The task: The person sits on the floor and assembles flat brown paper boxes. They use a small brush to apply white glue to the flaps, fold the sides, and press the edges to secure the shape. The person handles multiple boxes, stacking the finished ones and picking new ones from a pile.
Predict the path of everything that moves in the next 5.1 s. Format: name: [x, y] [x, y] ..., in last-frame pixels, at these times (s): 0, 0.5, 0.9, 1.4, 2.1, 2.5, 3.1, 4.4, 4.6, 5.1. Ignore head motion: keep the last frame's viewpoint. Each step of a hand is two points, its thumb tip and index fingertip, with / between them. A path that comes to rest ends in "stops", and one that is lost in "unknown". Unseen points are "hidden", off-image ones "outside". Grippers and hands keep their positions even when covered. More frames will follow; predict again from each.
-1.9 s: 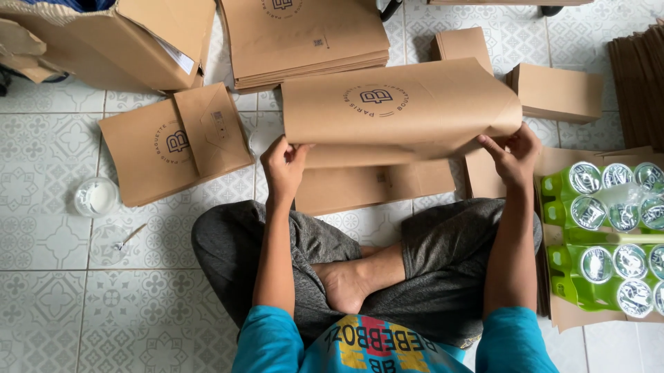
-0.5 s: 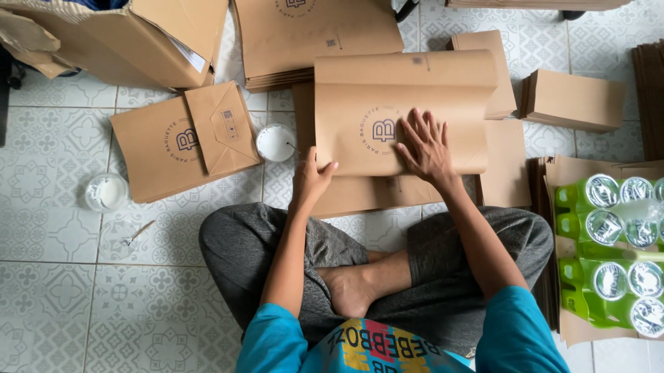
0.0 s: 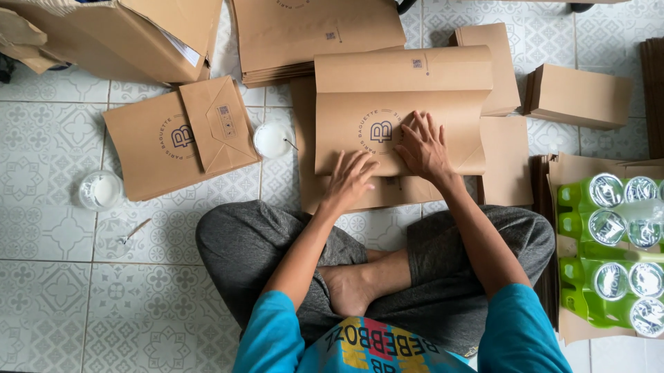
brown paper bag with logo: [400, 112] [399, 111] [398, 113] [398, 108] [398, 112] [400, 109] [401, 106] [376, 145] [373, 143] [405, 104]
left hand: [373, 186]/[380, 167] [367, 163]/[375, 158] [376, 167]/[386, 163] [374, 159]/[383, 157] [382, 165]/[389, 161] [335, 159]/[343, 158] [330, 143]/[322, 133] [333, 151]/[324, 148] [328, 155]/[317, 150] [334, 145]/[327, 140]
right hand: [394, 150]/[401, 127] [392, 167]/[388, 157] [387, 172]/[382, 160] [466, 164]/[460, 157] [400, 165]/[395, 160] [416, 161]/[410, 158] [429, 146]/[422, 145] [403, 145]/[404, 117] [418, 124]/[433, 99] [466, 120]/[480, 114]

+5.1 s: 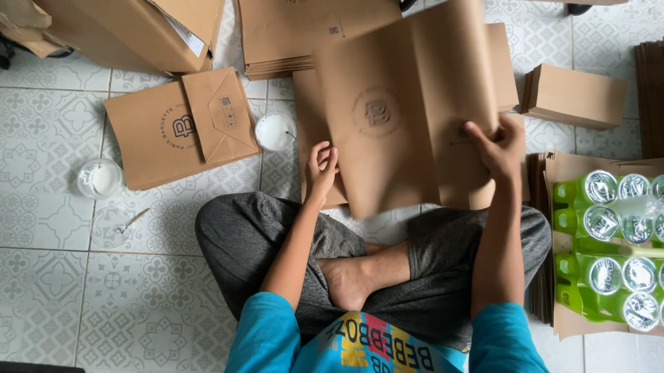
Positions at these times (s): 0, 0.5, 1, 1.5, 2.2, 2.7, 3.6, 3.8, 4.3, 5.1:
brown paper bag with logo: [407, 109] [432, 88] [389, 116] [385, 124] [386, 127] [385, 130] [391, 130] [392, 131] [480, 98] [355, 130]
left hand: [335, 148]/[329, 143] [380, 187]/[384, 185] [381, 167]/[381, 160] [382, 165]/[383, 165] [384, 164]/[388, 164] [387, 168]/[391, 168] [326, 167]/[333, 168] [310, 168]/[325, 166] [308, 143]/[308, 133] [321, 130]/[354, 113]
right hand: [467, 127]/[482, 121] [442, 154]/[442, 143] [391, 168]/[391, 160] [389, 167]/[391, 166] [472, 160]/[481, 160] [465, 162]/[478, 138] [427, 160]/[427, 162] [430, 160]/[430, 162] [554, 129]/[540, 153] [430, 130]/[430, 121]

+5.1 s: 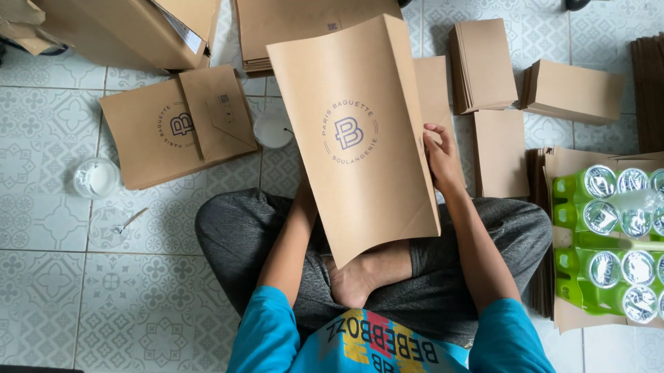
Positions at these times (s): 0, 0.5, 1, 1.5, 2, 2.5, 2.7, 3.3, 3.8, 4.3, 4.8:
brown paper bag with logo: [355, 137] [375, 141] [396, 125] [402, 122] [417, 119] [424, 112] [399, 110] [398, 116] [396, 120] [391, 119] [394, 98]
left hand: [321, 140]/[354, 120] [331, 131]/[328, 127] [355, 144]/[347, 129] [376, 127]/[368, 123] [363, 157]/[360, 142] [367, 154]/[344, 137] [357, 140]/[349, 132] [353, 131]/[336, 123] [373, 145]/[350, 130] [351, 140]/[333, 127] [347, 122]/[317, 96]
right hand: [430, 136]/[430, 127] [409, 141]/[424, 124] [438, 125]/[449, 123] [454, 124]/[435, 116] [481, 128]/[470, 127] [481, 131]/[472, 115] [433, 138]/[442, 103] [442, 126]/[450, 111] [413, 136]/[424, 127] [420, 132]/[433, 112] [432, 107]/[445, 93]

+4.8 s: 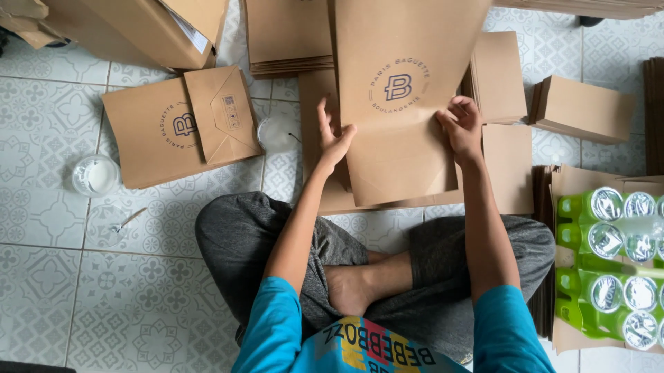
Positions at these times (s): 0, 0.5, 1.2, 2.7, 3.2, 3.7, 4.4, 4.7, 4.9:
brown paper bag with logo: [403, 102] [383, 114] [379, 112] [378, 105] [378, 105] [379, 105] [369, 97] [364, 98] [360, 95]
left hand: [354, 123]/[326, 96] [355, 148]/[352, 135] [371, 156]/[362, 146] [344, 152]/[350, 137] [348, 127]/[351, 141] [340, 145]/[348, 142] [353, 149]/[348, 123] [348, 153]/[364, 133] [347, 162]/[372, 132]
right hand: [439, 112]/[454, 99] [409, 140]/[406, 135] [378, 162]/[380, 134] [375, 184]/[354, 173] [380, 190]/[358, 185] [350, 163]/[345, 159] [358, 194]/[339, 193] [395, 152]/[380, 129] [391, 143]/[377, 117]

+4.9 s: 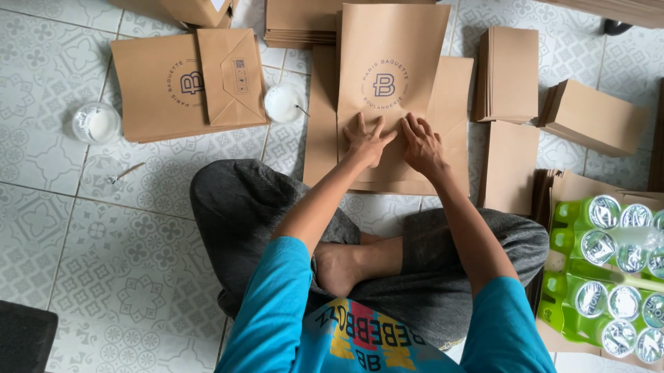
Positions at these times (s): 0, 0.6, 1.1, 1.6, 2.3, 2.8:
brown paper bag with logo: [388, 93] [381, 94] [381, 93] [379, 93] [385, 100] [394, 131]
left hand: [365, 160]/[395, 133] [398, 149]/[393, 125] [393, 162]/[394, 121] [394, 168]/[393, 120] [347, 150]/[338, 128] [350, 165]/[345, 138]
right hand: [414, 146]/[402, 118] [411, 171]/[397, 163] [432, 161]/[416, 144] [423, 177]/[417, 168] [417, 163]/[430, 148] [437, 171]/[441, 162]

